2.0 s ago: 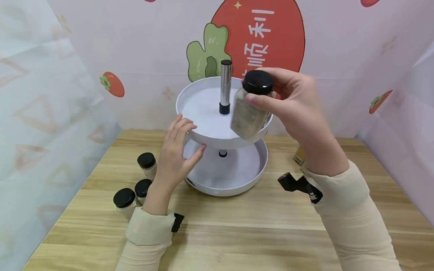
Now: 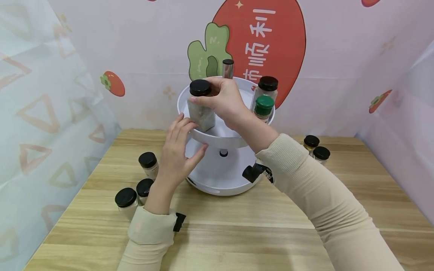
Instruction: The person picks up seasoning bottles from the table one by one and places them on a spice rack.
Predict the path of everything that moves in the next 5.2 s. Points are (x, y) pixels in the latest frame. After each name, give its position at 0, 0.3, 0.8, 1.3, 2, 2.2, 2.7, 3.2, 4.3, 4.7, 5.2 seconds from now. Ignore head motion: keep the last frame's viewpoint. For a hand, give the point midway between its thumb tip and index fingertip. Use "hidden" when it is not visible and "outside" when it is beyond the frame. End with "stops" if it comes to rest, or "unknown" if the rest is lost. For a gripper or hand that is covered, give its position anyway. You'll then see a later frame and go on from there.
right hand: (190, 90) (190, 91) (202, 86) (220, 98) (271, 114) (291, 115) (331, 121) (336, 134) (319, 151) (319, 154) (317, 155)

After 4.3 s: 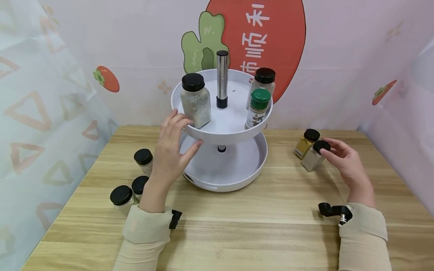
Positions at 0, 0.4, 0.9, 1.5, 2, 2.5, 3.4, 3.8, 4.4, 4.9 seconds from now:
square black-capped jar of gray powder: (315, 156) (315, 155) (315, 156) (315, 155) (315, 154) (317, 150) (310, 145) (301, 141) (297, 135) (288, 126)
right hand: (320, 146) (319, 149) (318, 150) (317, 150) (318, 148) (318, 143) (313, 137) (305, 132) (304, 123) (298, 112)

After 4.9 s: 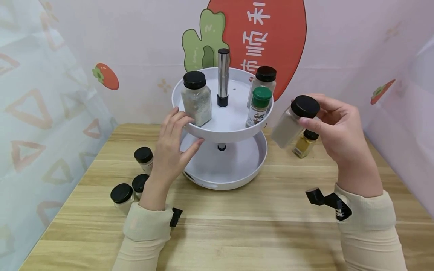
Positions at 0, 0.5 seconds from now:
square black-capped jar of gray powder: (294, 123) (274, 101)
right hand: (299, 110) (280, 85)

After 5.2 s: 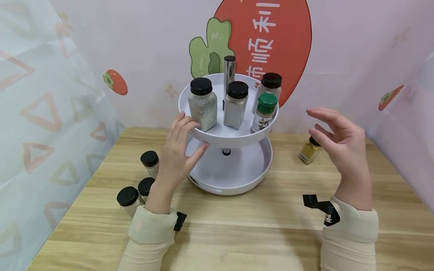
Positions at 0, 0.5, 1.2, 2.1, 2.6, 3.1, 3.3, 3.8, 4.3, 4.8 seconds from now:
black-capped jar of yellow powder: (310, 151) (310, 151) (310, 151) (310, 150) (311, 149) (312, 150) (312, 150) (313, 146) (313, 141) (309, 136)
right hand: (310, 122) (315, 122) (320, 130) (314, 136) (309, 140) (311, 141) (311, 141) (311, 137) (311, 133) (306, 128)

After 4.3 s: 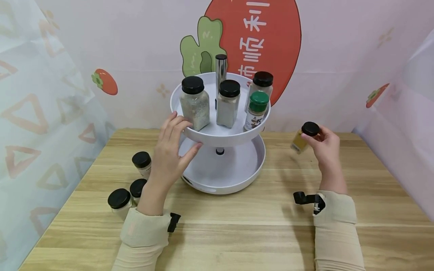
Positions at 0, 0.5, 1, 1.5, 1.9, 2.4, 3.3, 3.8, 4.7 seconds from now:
black-capped jar of yellow powder: (304, 138) (300, 133) (297, 132) (292, 134) (287, 133) (271, 124) (231, 106) (221, 111) (216, 116)
right hand: (303, 130) (298, 125) (295, 122) (290, 125) (285, 123) (268, 114) (226, 94) (216, 102) (211, 108)

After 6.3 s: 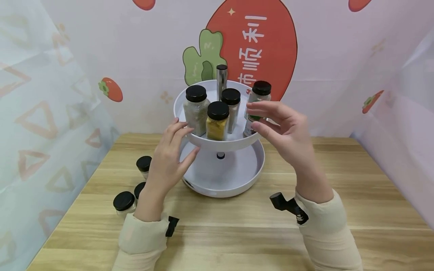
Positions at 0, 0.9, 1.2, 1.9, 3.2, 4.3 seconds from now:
left hand: (191, 140) (163, 150) (148, 155) (135, 174) (131, 195) (128, 203)
right hand: (251, 116) (286, 128) (275, 136) (260, 151) (258, 154) (258, 154)

